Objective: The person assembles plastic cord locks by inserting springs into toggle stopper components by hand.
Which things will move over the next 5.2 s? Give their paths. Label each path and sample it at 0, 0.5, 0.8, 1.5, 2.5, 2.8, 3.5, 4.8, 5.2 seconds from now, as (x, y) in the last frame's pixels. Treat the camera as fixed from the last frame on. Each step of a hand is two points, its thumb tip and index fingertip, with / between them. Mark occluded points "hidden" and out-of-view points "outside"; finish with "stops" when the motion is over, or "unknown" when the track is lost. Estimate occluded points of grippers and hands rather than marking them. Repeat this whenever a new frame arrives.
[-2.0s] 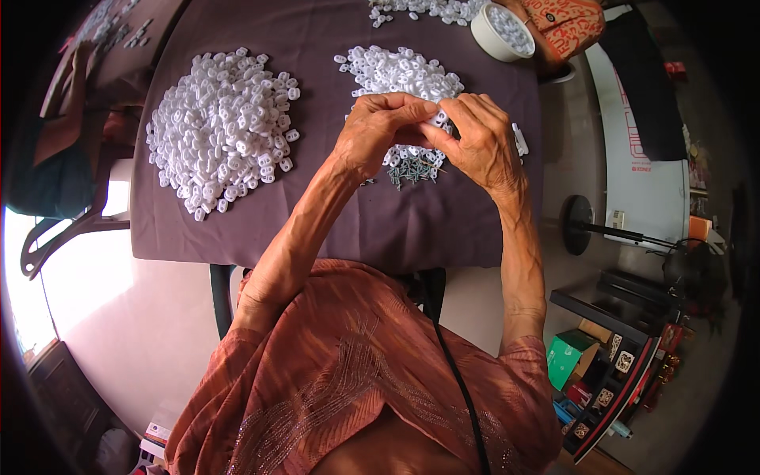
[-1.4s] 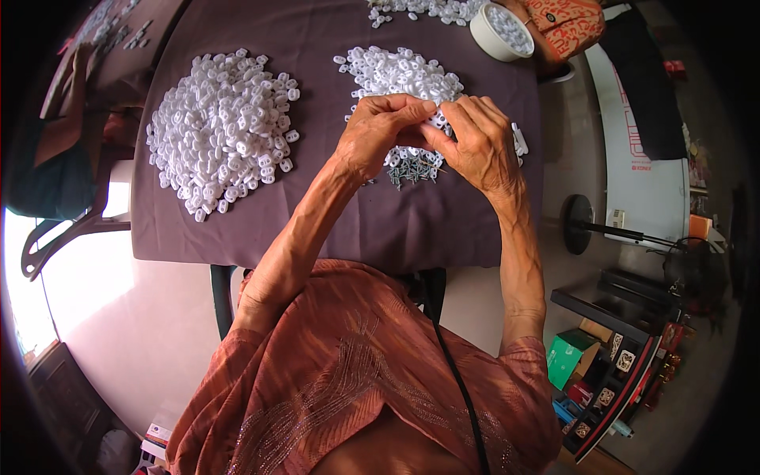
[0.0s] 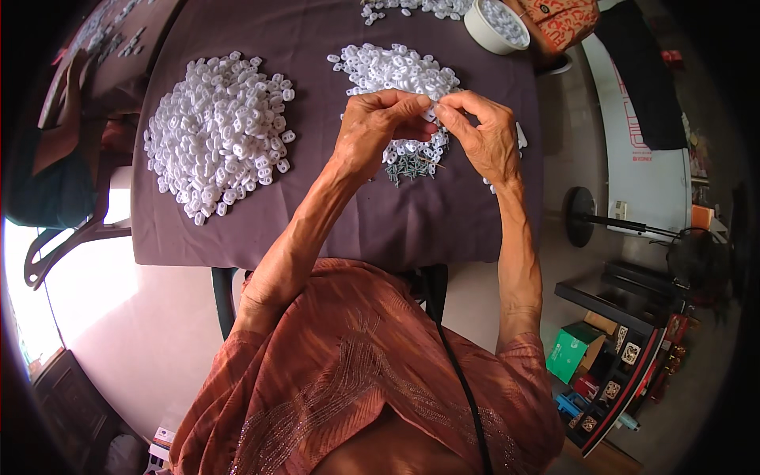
white plastic cord lock body: (429, 113) (435, 102) (433, 111) hidden (414, 86) (414, 85) (422, 82) stops
white two-hole cord lock plunger: (433, 110) (443, 98) (458, 92) (393, 198) stops
white two-hole cord lock plunger: hidden hidden hidden (397, 155) (436, 98) (439, 94) (449, 71) (439, 77) (435, 78)
left hand: (422, 98)/(427, 106) (430, 104)/(433, 107) (416, 99)/(423, 102) (364, 66)/(373, 65) (417, 89)/(418, 88) (416, 87)/(419, 87) (426, 86)/(429, 85) stops
right hand: (440, 108)/(444, 102) (451, 100)/(447, 99) (465, 96)/(456, 98) (386, 164)/(395, 156) (434, 109)/(444, 92) (441, 104)/(447, 87) (462, 78)/(465, 63) (452, 82)/(454, 67) (448, 85)/(451, 71)

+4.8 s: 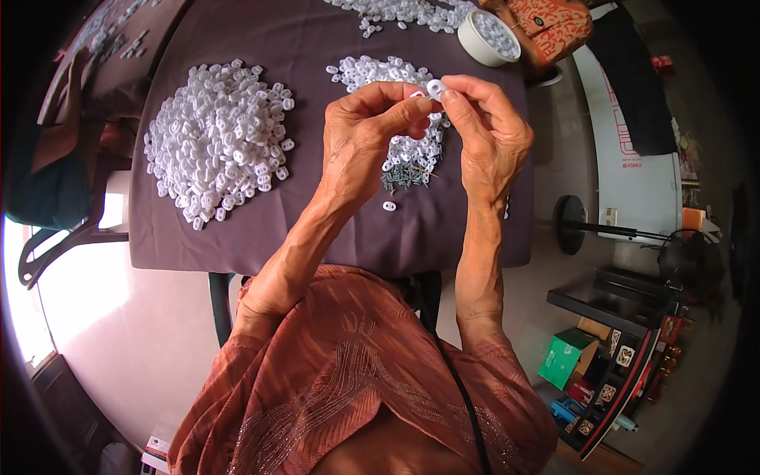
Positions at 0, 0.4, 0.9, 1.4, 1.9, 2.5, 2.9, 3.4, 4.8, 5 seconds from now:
white plastic cord lock body: (418, 96) (420, 96) (425, 97) (425, 104) (431, 113) (430, 119) (433, 122) (436, 128) stops
white two-hole cord lock plunger: (436, 89) (432, 90) (432, 96) (434, 102) (436, 112) (434, 119) (437, 122) (439, 128) stops
left hand: (423, 101)/(424, 101) (426, 102)/(424, 101) (421, 99)/(424, 103) (410, 92)/(422, 103) (419, 98)/(425, 108) (422, 104)/(428, 112) (424, 109)/(429, 117) (426, 114)/(431, 121) stops
right hand: (447, 93)/(449, 80) (443, 96)/(446, 83) (440, 101)/(443, 87) (424, 114)/(438, 87) (421, 123)/(434, 95) (423, 127)/(440, 117) (429, 132)/(439, 114) (431, 134)/(446, 127) stops

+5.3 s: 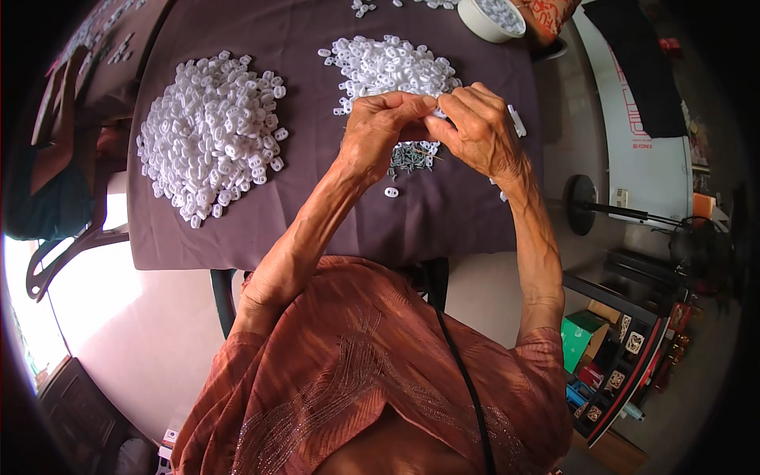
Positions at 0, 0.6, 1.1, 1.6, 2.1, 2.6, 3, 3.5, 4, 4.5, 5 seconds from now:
white plastic cord lock body: (438, 112) (434, 113) (439, 116) (440, 118) (436, 103) (430, 97) (439, 93) (435, 98) (436, 99) (274, 55) hidden
white two-hole cord lock plunger: (441, 113) (437, 115) (441, 117) (442, 119) (440, 102) (434, 96) (441, 88) (439, 95) (439, 97) (277, 54) hidden
left hand: (427, 100)/(434, 108) (422, 99)/(429, 108) (427, 102)/(433, 109) (429, 106)/(434, 113) (421, 92)/(429, 101) (429, 104)/(430, 106) (431, 104)/(432, 108) (425, 100)/(430, 105) (427, 104)/(430, 107) (265, 68)/(275, 68) (189, 126)/(211, 123)
right hand: (433, 116)/(450, 113) (427, 119)/(443, 113) (433, 118)/(448, 114) (435, 124)/(448, 117) (449, 100)/(446, 103) (444, 96)/(444, 99) (453, 89)/(448, 92) (450, 94)/(445, 98) (450, 99)/(444, 100) (415, 139)/(414, 139) (400, 162)/(401, 157)

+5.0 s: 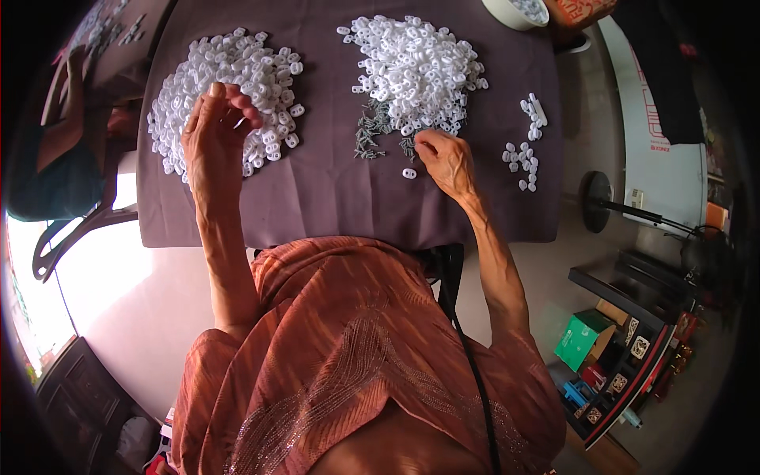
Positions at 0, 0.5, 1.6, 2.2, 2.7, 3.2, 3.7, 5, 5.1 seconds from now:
small metal spring: hidden hidden hidden hidden (421, 151) (415, 152) (456, 65) (487, 73) (485, 73)
white plastic cord lock body: hidden hidden hidden hidden hidden hidden (433, 55) (477, 67) (474, 68)
right hand: (420, 144)/(421, 139) (457, 119)/(458, 117) (437, 116)/(439, 118) (442, 155)/(444, 150) (431, 152)/(428, 147) (423, 152)/(420, 148) (468, 70)/(466, 65) (498, 75)/(496, 66) (495, 75)/(494, 68)

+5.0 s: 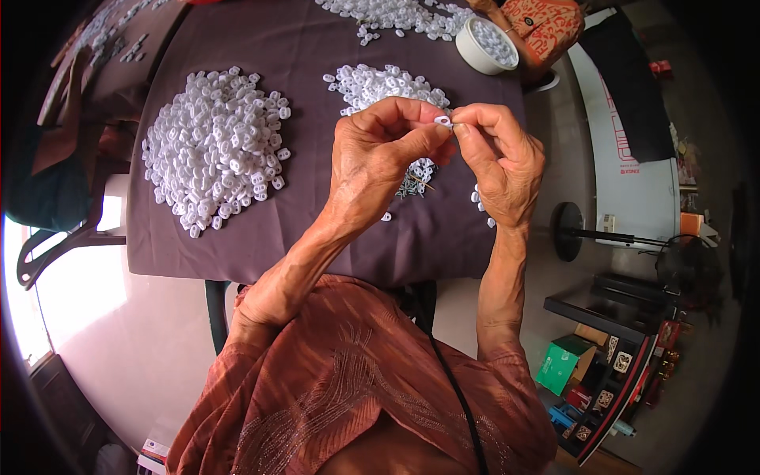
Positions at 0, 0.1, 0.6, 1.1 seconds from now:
left hand: (444, 131)/(440, 123) (440, 130)/(440, 124) (433, 117)/(434, 112) (436, 123)/(437, 118)

